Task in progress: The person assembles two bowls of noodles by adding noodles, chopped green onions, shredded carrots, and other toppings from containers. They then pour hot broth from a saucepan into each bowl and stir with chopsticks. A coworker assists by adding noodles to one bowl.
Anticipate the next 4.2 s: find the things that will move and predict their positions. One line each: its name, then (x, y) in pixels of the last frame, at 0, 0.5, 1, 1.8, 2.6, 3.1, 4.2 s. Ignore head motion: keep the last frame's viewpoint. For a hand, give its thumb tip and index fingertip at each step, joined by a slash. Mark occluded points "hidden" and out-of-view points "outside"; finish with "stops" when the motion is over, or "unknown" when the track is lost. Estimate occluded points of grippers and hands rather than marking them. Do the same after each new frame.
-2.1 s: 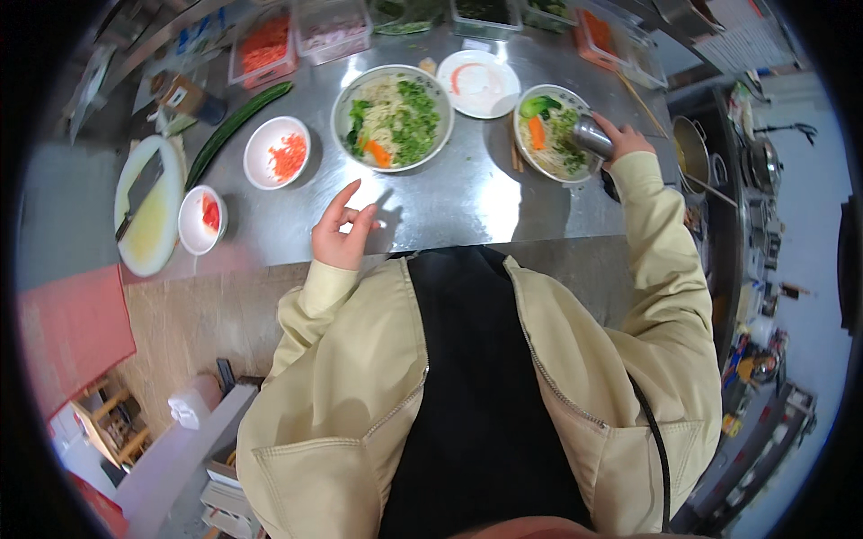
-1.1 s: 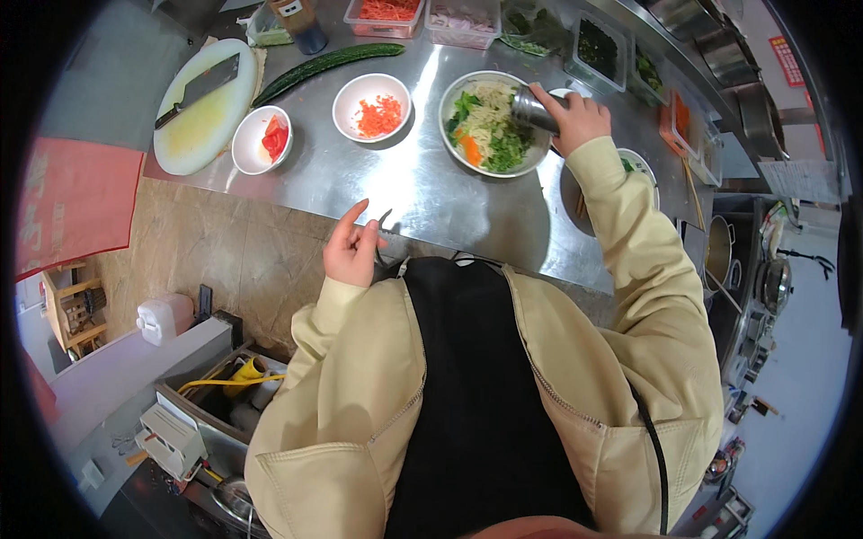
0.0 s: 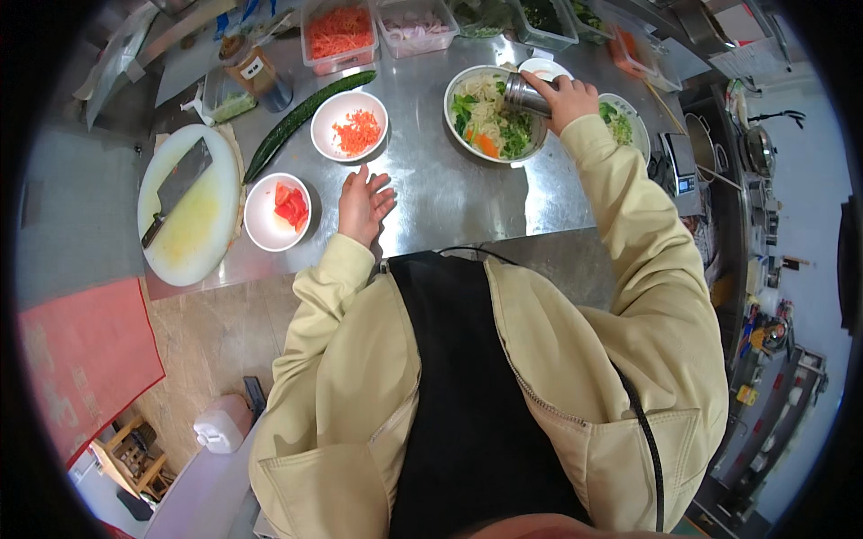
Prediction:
steel seasoning shaker: (529, 96) (396, 189) (363, 177) hidden hidden (356, 185) (356, 185)
left hand: (363, 166)/(367, 171) (380, 209)/(380, 178) (382, 194)/(353, 158) (542, 146)/(540, 144) (635, 112)/(635, 108) (554, 117)/(556, 112) (353, 295)/(361, 280)
right hand: (550, 122)/(519, 81) (375, 225)/(418, 168) (420, 251)/(461, 225) (473, 248)/(482, 237) (493, 279)/(506, 273) (490, 264)/(505, 253) (448, 292)/(468, 274)

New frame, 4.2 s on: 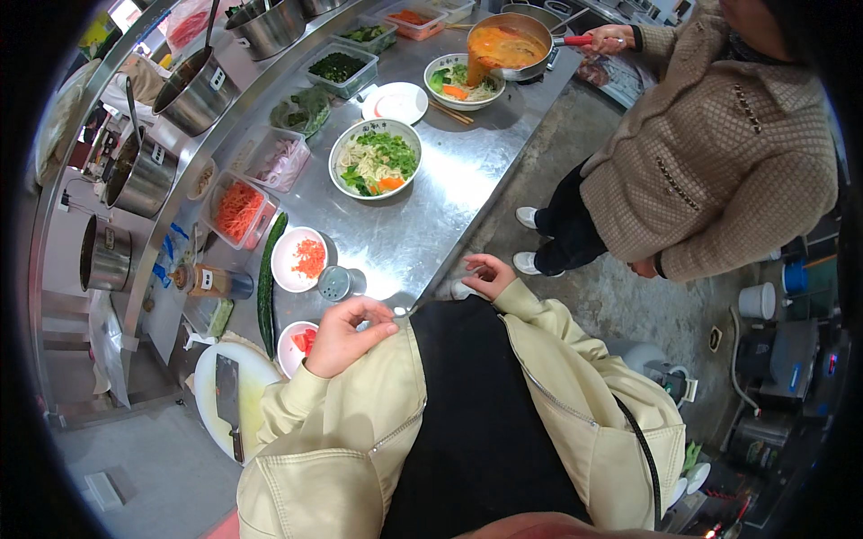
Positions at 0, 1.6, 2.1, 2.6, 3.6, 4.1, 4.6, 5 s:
steel saucepan with red handle: (510, 47) (510, 47) (510, 47) (510, 47) (510, 47) (510, 47) (476, 34) (451, 62)
left hand: (392, 329)/(388, 316) (395, 323)/(392, 311) (395, 325)/(391, 310) (395, 324)/(391, 310) (406, 295)/(401, 284) (417, 248)/(414, 242) (431, 253)/(405, 231) (440, 239)/(416, 223)

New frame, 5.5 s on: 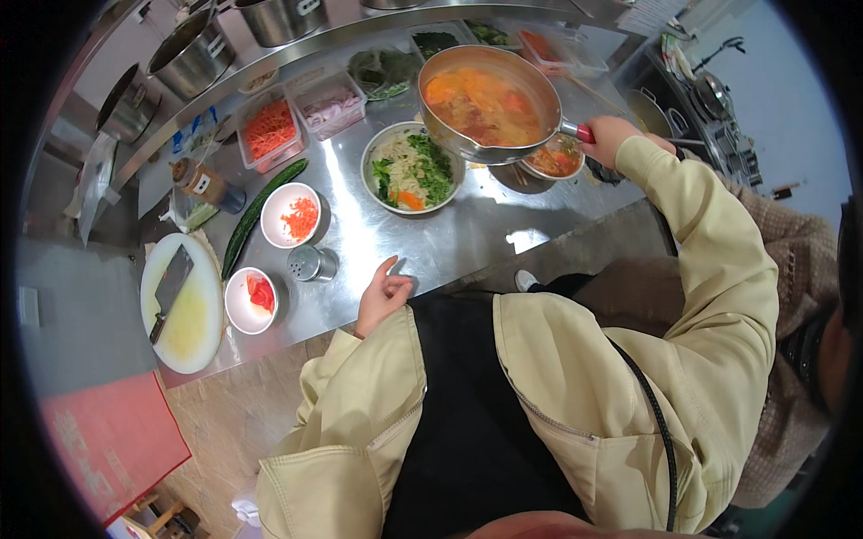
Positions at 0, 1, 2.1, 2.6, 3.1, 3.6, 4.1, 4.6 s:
steel saucepan with red handle: (488, 104) (414, 58) (361, 77) (325, 86) (286, 111) (341, 127) (391, 147) (413, 168)
left hand: (409, 286)/(394, 259) (515, 139)/(525, 133) (458, 95)/(474, 96) (423, 96)/(438, 95) (382, 175)/(425, 180) (326, 312)/(365, 330) (300, 348)/(333, 370) (299, 354)/(331, 376)
right hand: (580, 148)/(591, 141) (520, 118)/(543, 115) (464, 126)/(483, 131) (431, 123)/(447, 127) (382, 144)/(401, 132) (442, 172)/(457, 155) (462, 225)/(482, 212) (485, 253)/(505, 241)

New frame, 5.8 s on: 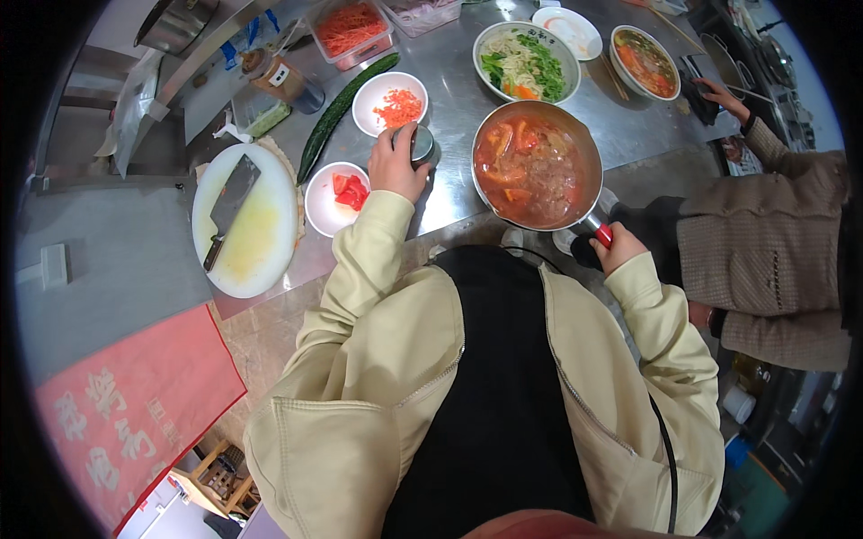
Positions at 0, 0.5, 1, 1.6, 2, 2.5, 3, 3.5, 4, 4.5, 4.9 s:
steel seasoning shaker: (419, 146) (369, 139) (364, 146) stops
steel saucepan with red handle: (537, 166) (487, 164) (449, 149) (443, 150) (438, 154) (444, 147) (446, 146) stops
pair of wooden chopsticks: (614, 77) (614, 77) (614, 77) (614, 77) (607, 80) (624, 116) (526, 177) (456, 143) (489, 147) (481, 177) (485, 154)
left hand: (426, 168)/(412, 126) (378, 159)/(358, 118) (463, 247)/(470, 249) (494, 243)/(501, 241) (483, 249)/(489, 256) (489, 244)/(488, 239) (484, 240)/(485, 242) (486, 241)/(486, 245) (482, 243)/(482, 247) stops
right hand: (593, 239)/(608, 236) (547, 234)/(558, 232) (487, 230)/(502, 223) (609, 111)/(628, 108) (603, 100)/(612, 103) (628, 154)/(632, 157) (585, 185)/(593, 185) (453, 106)/(457, 109) (494, 141)/(490, 135) (498, 165)/(490, 162) (500, 147)/(492, 144)

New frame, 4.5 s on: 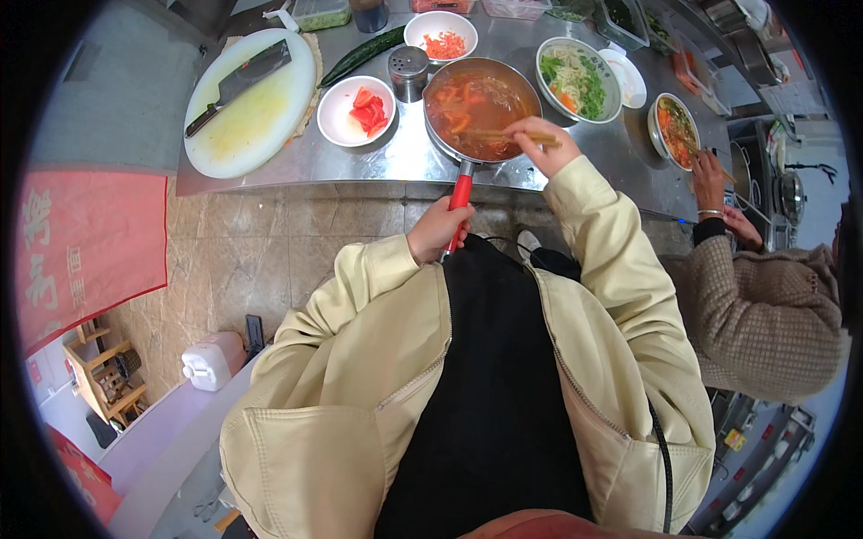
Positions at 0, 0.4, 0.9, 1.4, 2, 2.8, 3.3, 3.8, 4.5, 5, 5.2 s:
steel saucepan with red handle: (481, 110) (482, 110) (481, 113) (480, 112) (480, 111) (485, 83) (516, 29) (544, 17) (552, 11) (562, 15) (562, 13)
pair of wooden chopsticks: (510, 135) (520, 119) (513, 133) (500, 109) (500, 136) (605, 196) (631, 205) (633, 210) stops
left hand: (474, 206)/(471, 212) (473, 206)/(468, 212) (471, 207)/(466, 212) (465, 208)/(461, 213) (462, 208)/(457, 207) (444, 201)/(438, 194) (464, 132)/(455, 125) (481, 92)/(471, 86) (480, 73)/(467, 60) (482, 67)/(474, 51) (480, 62)/(474, 47)
right hand: (523, 138)/(517, 132) (531, 124)/(524, 119) (520, 125)/(516, 121) (509, 120)/(505, 113) (506, 138)/(501, 131) (616, 211)/(604, 196) (643, 232)/(633, 213) (643, 237)/(635, 219) stops

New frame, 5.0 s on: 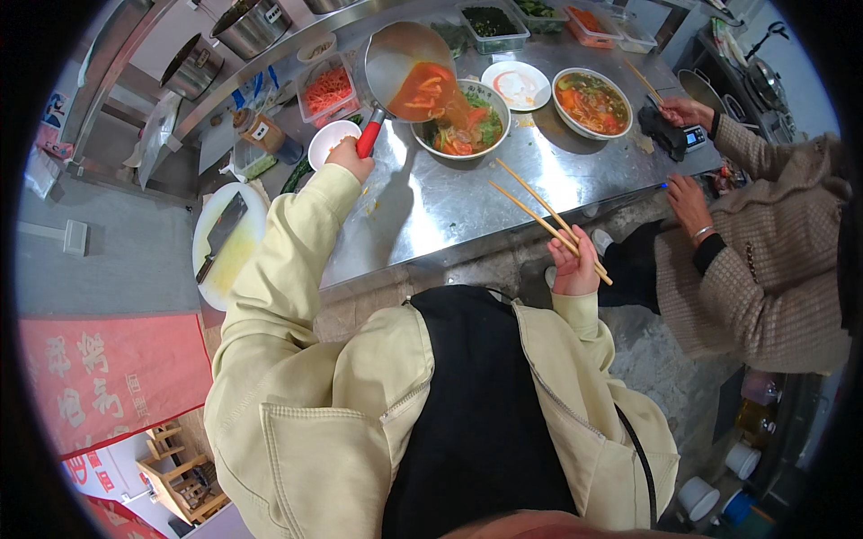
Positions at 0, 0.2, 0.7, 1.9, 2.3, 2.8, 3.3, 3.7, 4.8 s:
steel saucepan with red handle: (410, 71) (409, 70) (409, 69) (417, 67) (469, 52) (560, 62) (576, 82) (576, 79) (582, 79)
pair of wooden chopsticks: (552, 221) (551, 221) (550, 221) (559, 197) (574, 137) (607, 112) (609, 127) (623, 144) (622, 132)
left hand: (367, 160)/(359, 148) (364, 158)/(356, 146) (363, 158)/(355, 146) (367, 159)/(359, 148) (420, 142)/(411, 133) (498, 129)/(490, 116) (501, 127)/(497, 114) (499, 121)/(497, 105) (504, 120)/(502, 104)
right hand: (586, 240)/(573, 226) (584, 240)/(572, 227) (583, 240)/(571, 226) (593, 215)/(576, 203) (602, 149)/(585, 140) (614, 112)/(607, 111) (620, 125)/(619, 126) (635, 143)/(630, 142) (630, 127)/(627, 130)

